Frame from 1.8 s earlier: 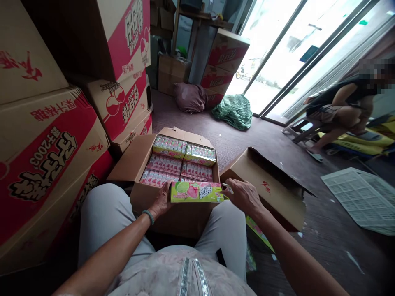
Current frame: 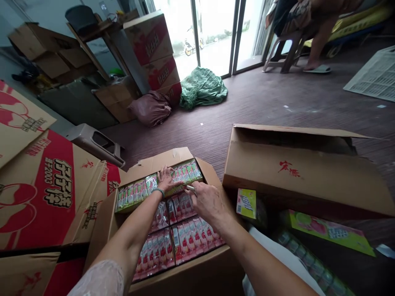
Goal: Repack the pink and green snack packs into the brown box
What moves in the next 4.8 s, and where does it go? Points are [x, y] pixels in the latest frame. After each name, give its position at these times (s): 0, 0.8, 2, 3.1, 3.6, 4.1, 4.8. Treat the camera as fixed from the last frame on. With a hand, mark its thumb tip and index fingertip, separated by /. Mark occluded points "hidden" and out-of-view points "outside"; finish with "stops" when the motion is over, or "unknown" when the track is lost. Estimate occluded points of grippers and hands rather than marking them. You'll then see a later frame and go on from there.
green snack pack: [181, 175] [179, 193] [175, 223] [205, 211] [301, 268] hidden hidden
green snack pack: [136, 193] [136, 193] [136, 193] [136, 193] [136, 193] [137, 193] [141, 214]
small utility knife: [190, 188] [197, 179] hidden [188, 217] [213, 196] [189, 184] [176, 191]
left hand: [181, 181]/[174, 171] [175, 204]/[174, 188] [166, 245]/[154, 228] [185, 212]/[170, 181] [201, 187]/[192, 174] [152, 189]/[144, 178] [124, 228]/[127, 207]
right hand: [190, 191]/[192, 192] [198, 182]/[200, 181] [160, 237]/[163, 235] [188, 226]/[181, 216] [212, 206]/[208, 198] [187, 191]/[189, 192] [175, 196]/[179, 200]

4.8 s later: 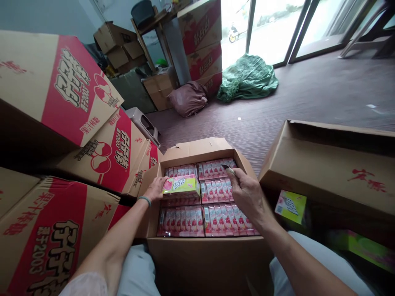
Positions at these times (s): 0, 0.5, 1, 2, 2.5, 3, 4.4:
green snack pack: [180, 187] [199, 215] [206, 213] [209, 210] [278, 242] outside outside
small utility knife: [228, 169] hidden hidden hidden hidden [264, 199] [238, 185]
left hand: [166, 194]/[169, 179] [194, 229]/[189, 202] [193, 226]/[185, 207] [196, 226]/[189, 207] [173, 200]/[164, 201] unknown
right hand: [228, 172]/[228, 178] [210, 203]/[209, 206] [184, 221]/[187, 222] [223, 219]/[219, 196] unknown

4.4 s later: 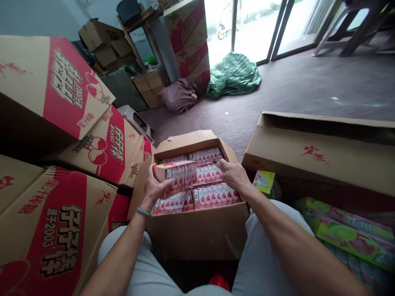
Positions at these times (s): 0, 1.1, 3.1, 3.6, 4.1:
pink snack pack: [175, 175] [210, 190] [288, 187] stops
pink snack pack: [209, 173] [209, 173] [211, 173] [201, 195] [195, 195]
small utility knife: [218, 164] hidden [219, 150] [208, 160] [183, 179]
left hand: [173, 179]/[158, 166] [190, 203]/[185, 190] [199, 168]/[192, 169] [183, 199]/[175, 187] [178, 203]/[168, 187]
right hand: [219, 165]/[219, 168] [216, 184]/[218, 186] [218, 150]/[221, 159] [206, 161]/[210, 166] [181, 177]/[189, 185]

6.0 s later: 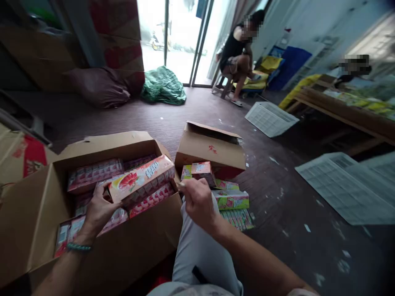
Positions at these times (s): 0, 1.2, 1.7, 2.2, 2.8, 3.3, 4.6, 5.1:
pink snack pack: [141, 181] [238, 202] [238, 202] hidden hidden hidden hidden hidden
pink snack pack: hidden hidden [126, 187] [144, 191] [143, 192] [148, 191] [211, 166] [234, 227]
small utility knife: [181, 185] [166, 149] hidden hidden hidden hidden [259, 174] [220, 184]
right hand: [186, 186]/[181, 189] [166, 150]/[167, 157] [151, 173]/[153, 176] [121, 203]/[124, 205] [148, 179]/[151, 182] [131, 196]/[134, 197] [251, 171]/[253, 170] [220, 181]/[223, 182]

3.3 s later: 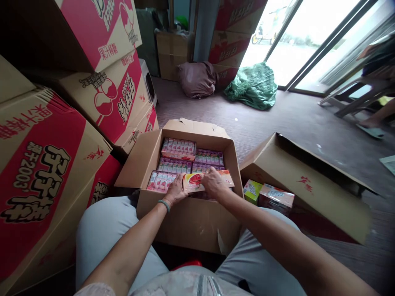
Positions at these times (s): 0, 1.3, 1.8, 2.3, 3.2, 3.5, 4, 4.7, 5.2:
pink snack pack: [208, 181] [322, 208] outside stops
pink snack pack: [179, 149] [179, 149] [179, 149] [179, 149] [179, 150] [180, 148] [180, 161] [207, 182] [205, 188]
small utility knife: hidden outside [299, 230] [255, 161] [229, 156] [230, 156] [229, 156] hidden hidden
left hand: [193, 189]/[188, 173] [317, 203]/[305, 166] [193, 164]/[183, 164] [183, 158]/[174, 161] [178, 158]/[174, 149] [175, 161]/[175, 151] [176, 170]/[179, 150] [190, 187]/[191, 168] [185, 190]/[185, 177]
right hand: [206, 180]/[206, 182] outside [302, 225]/[305, 229] [244, 159]/[242, 167] [226, 156]/[226, 162] [227, 155]/[228, 162] [227, 155]/[227, 161] [231, 167]/[226, 169] [188, 187]/[188, 190]

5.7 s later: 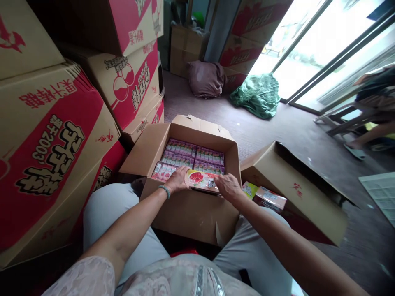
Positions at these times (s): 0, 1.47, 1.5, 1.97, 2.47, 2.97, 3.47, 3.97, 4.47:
pink snack pack: [204, 181] [289, 247] [290, 247] [308, 262] stops
pink snack pack: [214, 187] [214, 187] [214, 187] [214, 187] [214, 186] [235, 188] [226, 209] [222, 200] [220, 198]
small utility knife: hidden hidden hidden [266, 170] [256, 159] [273, 174] hidden hidden hidden
left hand: [191, 187]/[192, 172] [194, 183]/[188, 173] [195, 183]/[188, 174] [215, 168]/[206, 167] [210, 181]/[209, 173] [217, 193]/[220, 175] [203, 204]/[204, 185] [204, 202]/[206, 186] [204, 199]/[204, 181]
right hand: [218, 182]/[216, 183] [308, 250]/[307, 245] [305, 247]/[304, 243] [262, 165]/[257, 169] [254, 157]/[250, 161] [270, 179]/[262, 179] [208, 202]/[203, 201] [239, 209]/[232, 204] [233, 211]/[237, 190]

